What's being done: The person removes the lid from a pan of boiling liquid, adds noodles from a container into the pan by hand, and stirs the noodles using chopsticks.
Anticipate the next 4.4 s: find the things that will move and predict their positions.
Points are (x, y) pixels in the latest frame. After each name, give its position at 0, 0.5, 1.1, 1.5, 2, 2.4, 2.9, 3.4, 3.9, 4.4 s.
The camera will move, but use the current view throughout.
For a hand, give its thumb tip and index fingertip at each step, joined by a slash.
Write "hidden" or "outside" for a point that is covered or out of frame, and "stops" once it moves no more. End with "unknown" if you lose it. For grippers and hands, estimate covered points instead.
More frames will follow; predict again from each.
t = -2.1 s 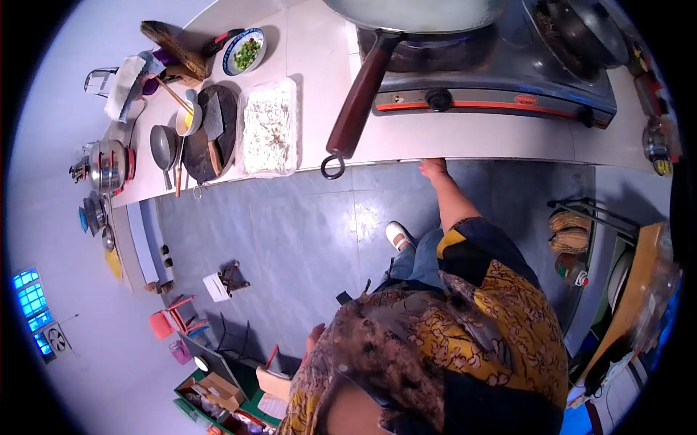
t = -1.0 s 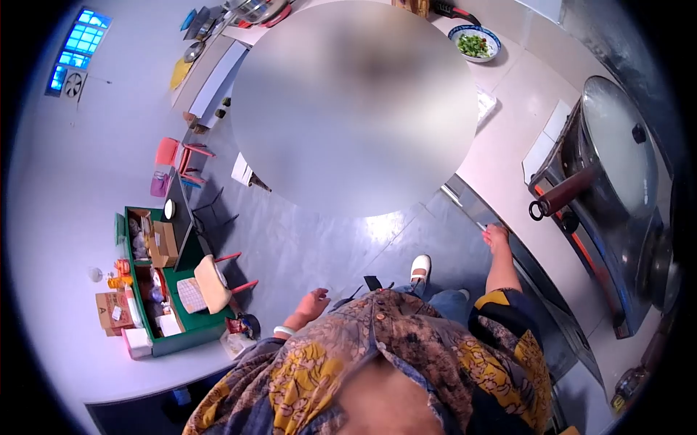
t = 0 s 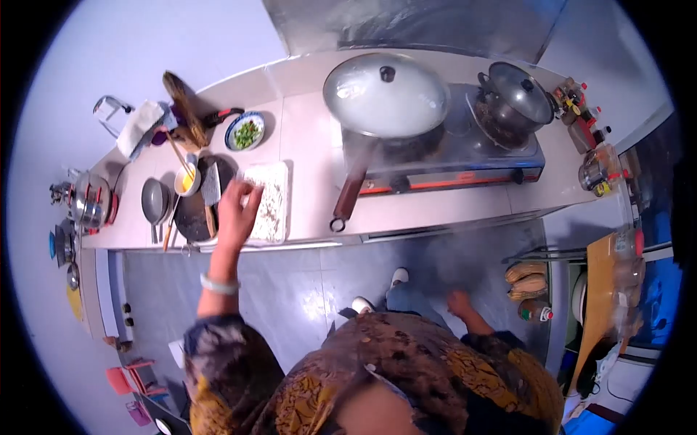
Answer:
glass pan lid with black knob: (387, 95) (397, 89) (386, 63) (361, 23) (356, 22) (345, 29) (328, 33) (416, 46) (427, 60) (298, 32)
left hand: (259, 190)/(252, 193) (396, 75)/(386, 70) (383, 44)/(374, 36) (338, 11)/(338, 19) (330, 9)/(338, 18) (324, 21)/(333, 28) (311, 30)/(321, 36) (396, 18)/(391, 28) (414, 28)/(405, 28) (283, 33)/(292, 37)
right hand: (445, 301)/(446, 302) (472, 297)/(474, 295) (429, 316)/(432, 312) (420, 318)/(423, 314) (417, 319)/(420, 316) (413, 320)/(416, 316) (410, 323)/(413, 321) (404, 320)/(408, 318) (404, 327)/(408, 325) (409, 326)/(412, 323)

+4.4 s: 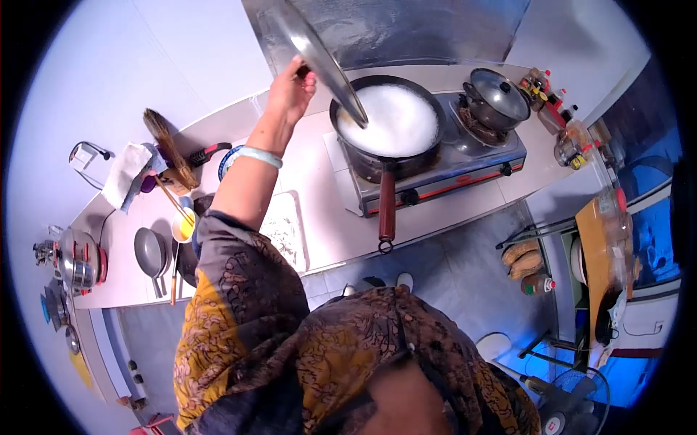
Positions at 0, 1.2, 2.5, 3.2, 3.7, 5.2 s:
glass pan lid with black knob: (318, 60) (275, 100) (301, 96) (301, 101) stops
left hand: (299, 61)/(308, 65) (272, 110)/(278, 111) (294, 99)/(306, 106) (239, 227)/(238, 212) (269, 282)/(272, 282) (274, 278)/(272, 278)
right hand: (432, 326)/(434, 322) (432, 318)/(432, 316) (433, 315)/(434, 313) (439, 300)/(438, 296) (428, 291)/(426, 285) (409, 201)/(409, 211)

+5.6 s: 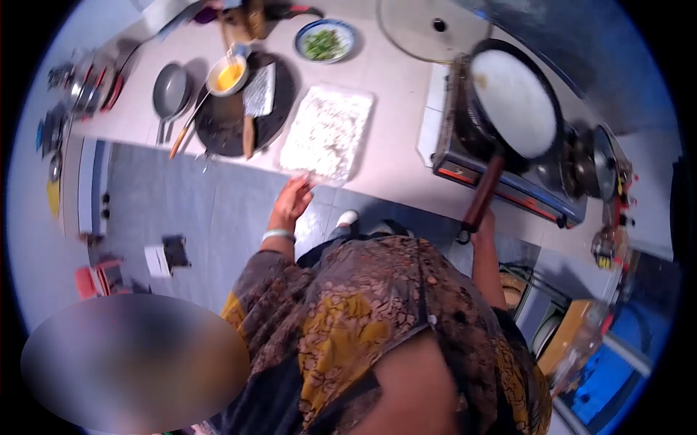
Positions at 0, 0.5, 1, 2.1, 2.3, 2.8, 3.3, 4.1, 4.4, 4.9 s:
clear rectangular plastic container: (327, 134) (327, 135) (333, 115) (470, 77) (463, 77) (476, 86) (493, 76) (500, 72) (503, 75) (480, 61)
white noodles: (327, 135) (327, 136) (332, 115) (476, 77) (471, 78) (483, 85) (504, 76) (536, 56) (546, 56) (584, 63)
left hand: (305, 178)/(302, 178) (306, 171)/(308, 168) (296, 172)/(299, 153) (449, 103)/(452, 85) (447, 109)/(449, 91) (455, 104)/(459, 92) (489, 91)/(489, 82) (492, 74)/(488, 71) (494, 77)/(491, 73) (474, 65)/(469, 58)
right hand: (481, 200)/(473, 200) (452, 228)/(451, 229) (470, 244)/(467, 246) (545, 88)/(541, 70) (510, 61)/(516, 54) (518, 51)/(510, 57) (537, 40)/(527, 41) (563, 40)/(558, 33) (567, 40)/(564, 31) (606, 57)/(602, 51)

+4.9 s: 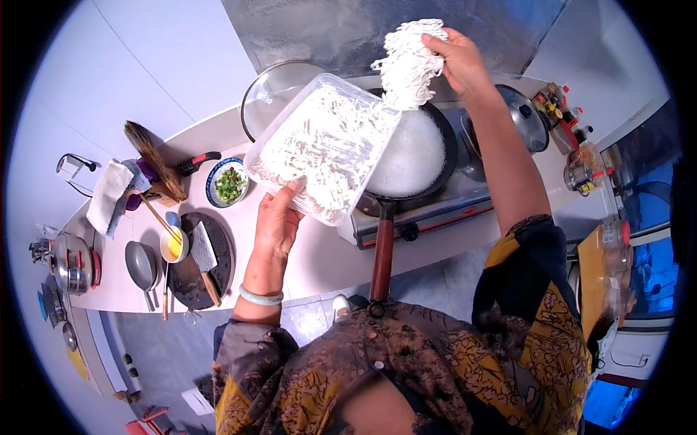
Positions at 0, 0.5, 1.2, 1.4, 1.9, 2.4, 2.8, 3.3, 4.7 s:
clear rectangular plastic container: (322, 149) (293, 148) (298, 152) (302, 154) (306, 157) (308, 156) (300, 153) (293, 153) (321, 131)
white noodles: (411, 65) (411, 123) (397, 152) (397, 152) (377, 133) (360, 116) (406, 83) (386, 148) (333, 155)
left hand: (294, 184)/(297, 171) (262, 195)/(264, 178) (266, 197)/(270, 179) (275, 195)/(280, 178) (287, 193)/(290, 178) (285, 192)/(287, 177) (274, 191)/(275, 175) (270, 193)/(270, 177) (308, 164)/(308, 151)
right hand: (424, 36)/(422, 31) (406, 105)/(413, 97) (432, 85)/(433, 80) (380, 114)/(376, 94) (324, 137)/(333, 91) (351, 93)/(345, 94) (420, 71)/(404, 73) (389, 133)/(396, 122) (320, 147)/(317, 141)

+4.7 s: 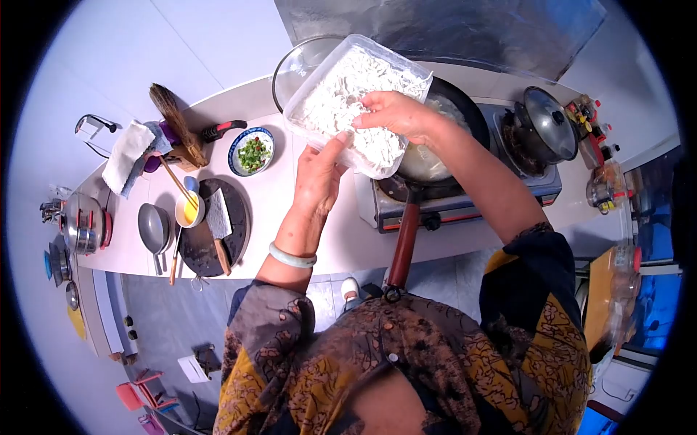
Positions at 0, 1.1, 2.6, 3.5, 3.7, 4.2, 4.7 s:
clear rectangular plastic container: (358, 104) (316, 97) (386, 81) (415, 76) (415, 72) (426, 71) (442, 71)
white noodles: (368, 130) (422, 133) (435, 139) stops
left hand: (343, 136)/(342, 123) (295, 132)/(295, 121) (356, 111)/(353, 103) (384, 100)/(377, 82) (386, 95)/(379, 78) (393, 99)/(383, 79) (399, 104)/(387, 82)
right hand: (355, 120)/(352, 115) (414, 120)/(420, 119) (462, 152)/(459, 139) (497, 157)/(492, 150) (501, 170)/(496, 162) (507, 193)/(502, 186) (509, 199)/(503, 193)

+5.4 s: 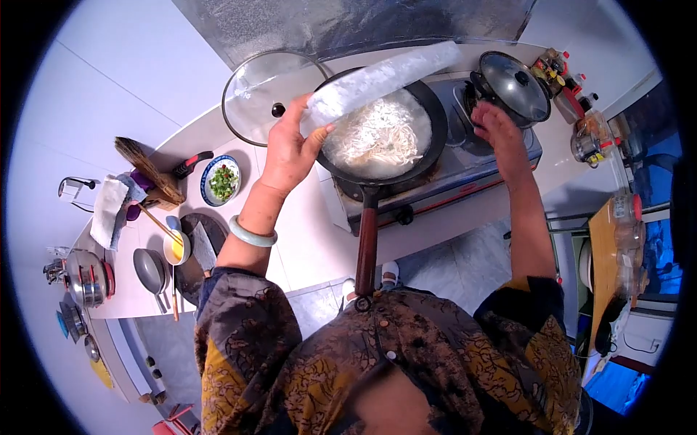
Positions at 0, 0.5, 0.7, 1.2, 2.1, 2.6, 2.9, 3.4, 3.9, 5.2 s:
clear rectangular plastic container: (379, 83) (380, 109) (380, 108) (375, 99) (324, 62) (327, 68) (329, 75) (360, 77) (365, 80) (336, 48)
left hand: (331, 127)/(318, 98) (329, 147)/(345, 118) (329, 143)/(346, 117) (319, 129)/(338, 101) (296, 109)/(287, 94) (281, 124)/(288, 109) (286, 132)/(293, 118) (323, 132)/(319, 118) (330, 128)/(325, 111) (291, 103)/(288, 85)
right hand: (490, 115)/(480, 107) (471, 70)/(454, 69) (467, 70)/(451, 70) (499, 56)/(484, 54) (513, 97)/(497, 89) (449, 114)/(441, 92) (410, 94)/(398, 73) (320, 124)/(308, 116) (342, 80)/(321, 66) (364, 38)/(342, 20)

